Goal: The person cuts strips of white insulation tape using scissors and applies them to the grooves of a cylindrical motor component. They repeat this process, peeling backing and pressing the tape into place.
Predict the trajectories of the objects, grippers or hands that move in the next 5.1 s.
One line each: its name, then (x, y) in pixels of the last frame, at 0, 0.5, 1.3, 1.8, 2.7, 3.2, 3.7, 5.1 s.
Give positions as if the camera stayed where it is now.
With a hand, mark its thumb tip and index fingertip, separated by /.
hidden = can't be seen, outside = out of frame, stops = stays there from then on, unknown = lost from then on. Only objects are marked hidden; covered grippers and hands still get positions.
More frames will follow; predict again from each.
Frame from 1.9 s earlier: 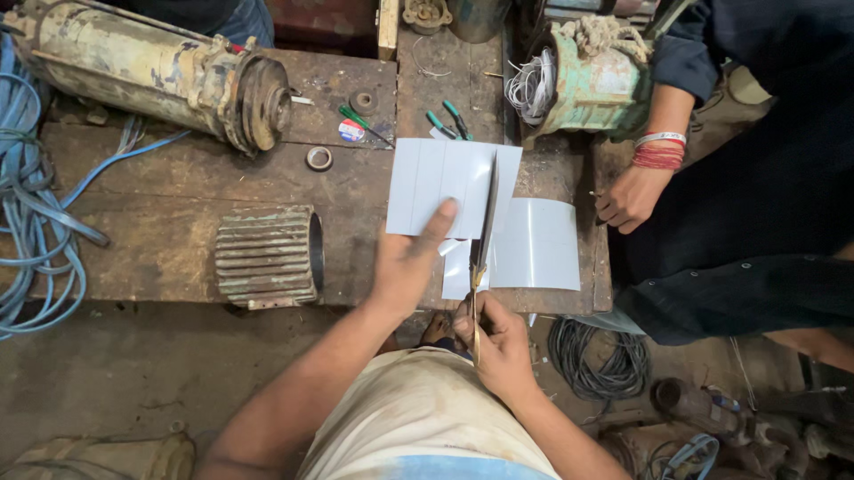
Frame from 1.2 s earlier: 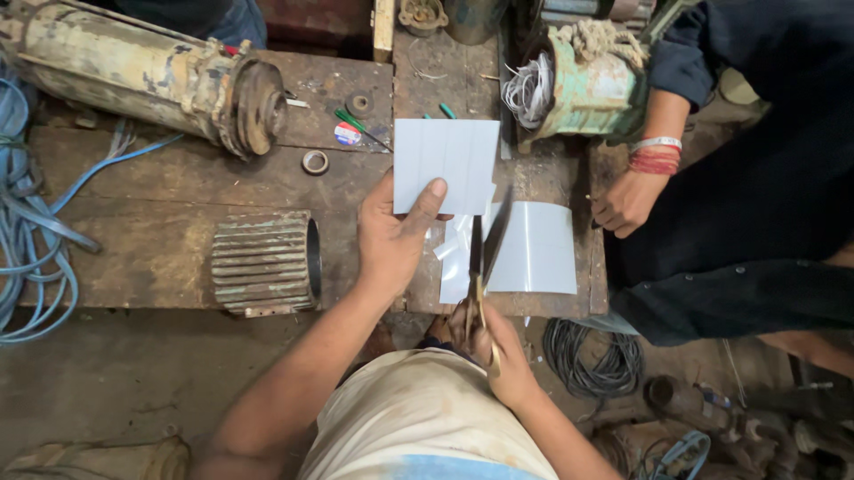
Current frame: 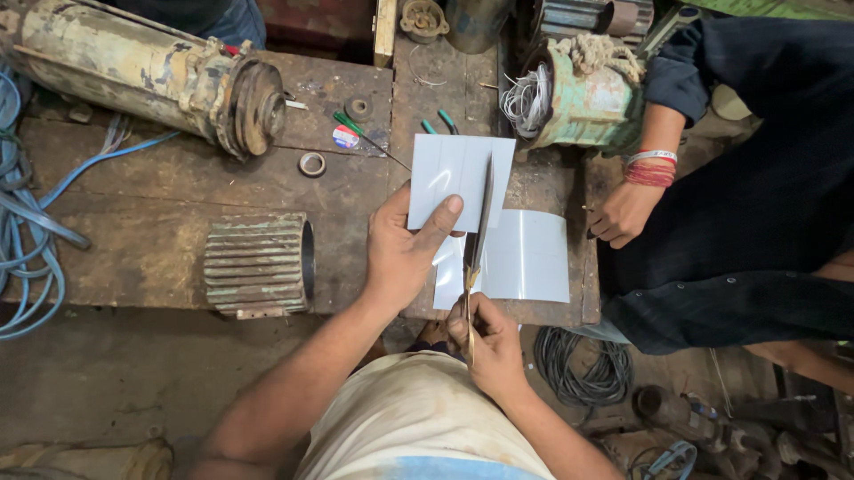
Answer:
large brass-handled scissors: (475, 260) (485, 253) (463, 270) (480, 262) (502, 254) (473, 290) (471, 277) (526, 239)
short lined white insulation sheet: (460, 181) (445, 167) (472, 143) (491, 169) (467, 174) (495, 156) (495, 155) (484, 195)
left hand: (454, 203)/(458, 192) (432, 181)/(447, 167) (459, 171)/(426, 109) (474, 197)/(450, 138) (452, 193)/(443, 153) (472, 190)/(467, 158) (475, 190)/(462, 139) (469, 199)/(450, 145)
right hand: (451, 319)/(458, 329) (470, 301)/(461, 307) (442, 328)/(444, 325) (458, 324)/(454, 317) (482, 304)/(472, 314) (463, 343)/(452, 330) (450, 333)/(457, 340) (509, 287)/(499, 300)

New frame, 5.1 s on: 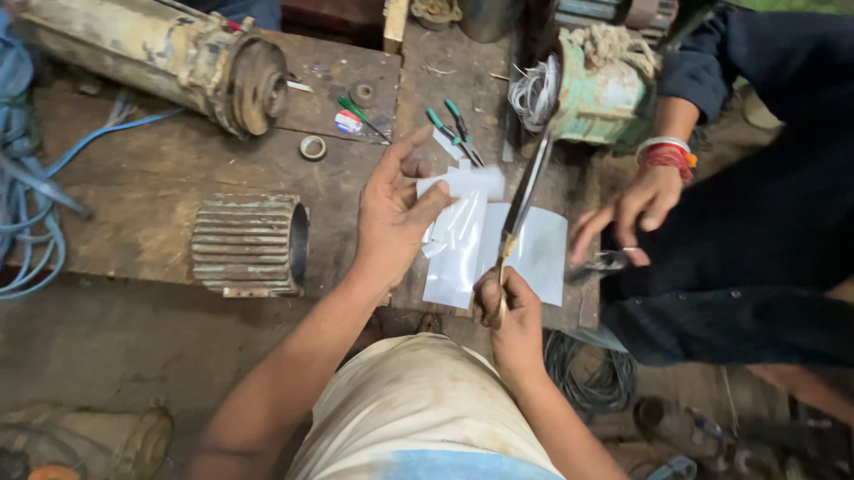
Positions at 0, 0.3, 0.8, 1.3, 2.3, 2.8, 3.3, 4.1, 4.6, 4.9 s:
large brass-handled scissors: (511, 233) (511, 238) (525, 278) (534, 314) (539, 291) (541, 279) (557, 262) (523, 280) (561, 229) (624, 229)
short lined white insulation sheet: (463, 184) (481, 164) (546, 177) (558, 194) (573, 191) (577, 202) (577, 218) hidden hidden hidden
long lined white insulation sheet: (452, 269) (452, 269) (452, 269) (452, 269) (452, 269) (452, 269) (452, 269) (454, 256) (507, 228) (511, 247)
left hand: (447, 187)/(430, 129) (480, 179)/(476, 153) (541, 224)/(518, 152) (553, 243)/(527, 179) (570, 237)/(549, 175) (570, 247)/(555, 190) (570, 258)/(560, 200) (444, 317)/(459, 295) (515, 289)/(524, 275) (501, 296)/(535, 291)
right hand: (489, 283)/(480, 295) (492, 297)/(486, 300) (518, 347)/(513, 340) (544, 388)/(511, 359) (529, 357)/(528, 355) (524, 338)/(522, 335) (546, 325)/(531, 321) (515, 312)/(522, 329) (526, 270)/(537, 284) (573, 279)/(580, 280)

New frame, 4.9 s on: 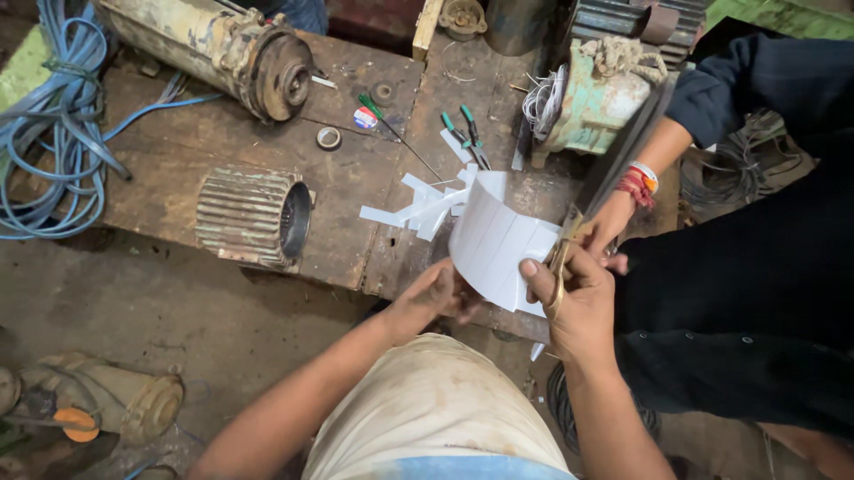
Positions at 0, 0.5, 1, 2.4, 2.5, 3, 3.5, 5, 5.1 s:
large brass-handled scissors: (580, 220) (496, 256) (448, 268) (478, 260) (484, 254) (488, 233) (463, 267) (492, 238) (488, 249)
long lined white insulation sheet: (496, 247) (400, 148) (385, 128) (408, 166) (411, 173) (407, 161) (403, 140) (394, 168) (399, 159)
left hand: (442, 270)/(488, 276) (425, 178)/(421, 144) (421, 147)/(411, 122) (427, 192)/(425, 168) (434, 197)/(431, 175) (438, 181)/(433, 162) (437, 164)/(432, 141) (411, 180)/(428, 168) (409, 177)/(421, 160)
right hand: (524, 266)/(533, 269) (490, 319)/(468, 306) (432, 324)/(442, 322) (456, 316)/(463, 320) (461, 312)/(467, 316) (467, 286)/(469, 298) (448, 328)/(450, 325) (471, 289)/(463, 301) (475, 298)/(457, 304)

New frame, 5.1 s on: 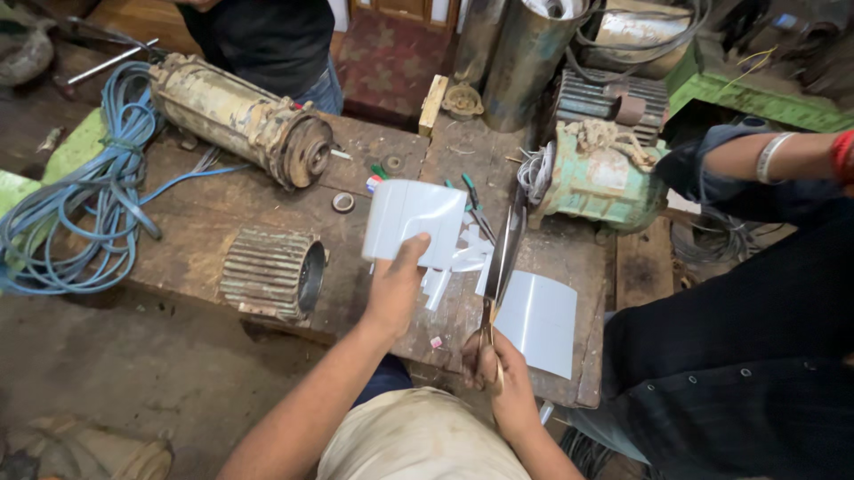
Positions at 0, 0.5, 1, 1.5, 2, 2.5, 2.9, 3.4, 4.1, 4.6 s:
large brass-handled scissors: (492, 300) (461, 325) (461, 321) (466, 321) (481, 317) (490, 307) (490, 303) (489, 303) (470, 316) (472, 312)
long lined white insulation sheet: (415, 221) (415, 209) (414, 205) (415, 204) (418, 220) (429, 229) (428, 231) (408, 216) (415, 207) (419, 211)
left hand: (424, 237)/(434, 222) (445, 233)/(439, 210) (450, 229)/(446, 212) (451, 229)/(450, 217) (443, 244)/(445, 236) (453, 251)/(455, 241) (456, 258)/(457, 252) (446, 238)/(441, 222) (450, 231)/(452, 225) (454, 236)/(454, 227)
right hand: (483, 345)/(465, 352) (447, 379)/(450, 378) (442, 373)/(453, 380) (448, 368)/(457, 380) (462, 368)/(470, 374) (470, 358)/(473, 367) (470, 350)/(473, 361) (487, 349)/(464, 353) (454, 369)/(457, 374) (454, 365)/(459, 374)

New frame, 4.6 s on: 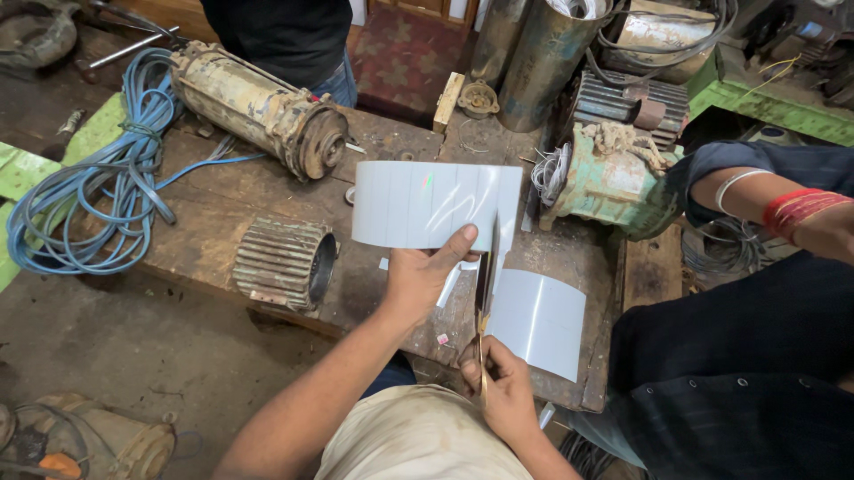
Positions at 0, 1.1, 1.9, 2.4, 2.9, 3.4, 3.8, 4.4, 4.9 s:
large brass-handled scissors: (483, 309) (499, 298) (495, 299) (480, 318) (482, 311) (495, 299) (500, 296) (480, 325) (470, 322)
long lined white insulation sheet: (436, 205) (453, 227) (418, 220) (433, 198) (434, 198) (449, 212) (454, 225) (417, 194) (424, 209)
left hand: (471, 232)/(470, 223) (487, 257)/(485, 250) (445, 244)/(437, 225) (465, 227)/(467, 216) (465, 226)/(467, 216) (480, 242)/(482, 238) (481, 256)/(481, 243) (445, 226)/(452, 217) (460, 234)/(457, 221)
right hand: (463, 360)/(467, 370) (475, 343)/(480, 357) (476, 330)/(477, 339) (471, 373)/(461, 365) (466, 361)/(468, 364) (473, 348)/(476, 357) (476, 340)/(479, 351) (472, 371)/(459, 365) (456, 372)/(457, 374)

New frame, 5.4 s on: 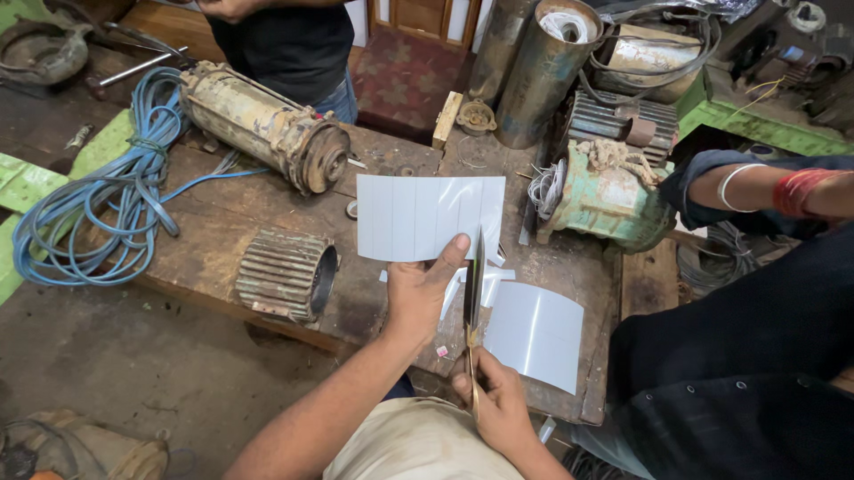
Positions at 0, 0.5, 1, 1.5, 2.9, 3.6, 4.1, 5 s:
large brass-handled scissors: (472, 327) (485, 322) (490, 319) (509, 302) (411, 325) (422, 324) (429, 326) (451, 298)
long lined white insulation sheet: (428, 217) (439, 229) (446, 240) (442, 234) (360, 191) (374, 201) (383, 205) (418, 222)
left hand: (463, 242)/(462, 230) (449, 248)/(448, 239) (458, 258)/(460, 249) (459, 253)/(450, 232) (379, 214)/(383, 202) (391, 224)/(395, 207) (400, 228)/(406, 213) (435, 247)/(438, 228)
right hand: (455, 374)/(463, 385) (467, 372)/(469, 375) (469, 363)/(477, 374) (497, 331)/(488, 347) (396, 383)/(394, 358) (396, 377)/(403, 377) (401, 375)/(411, 380) (423, 337)/(424, 350)

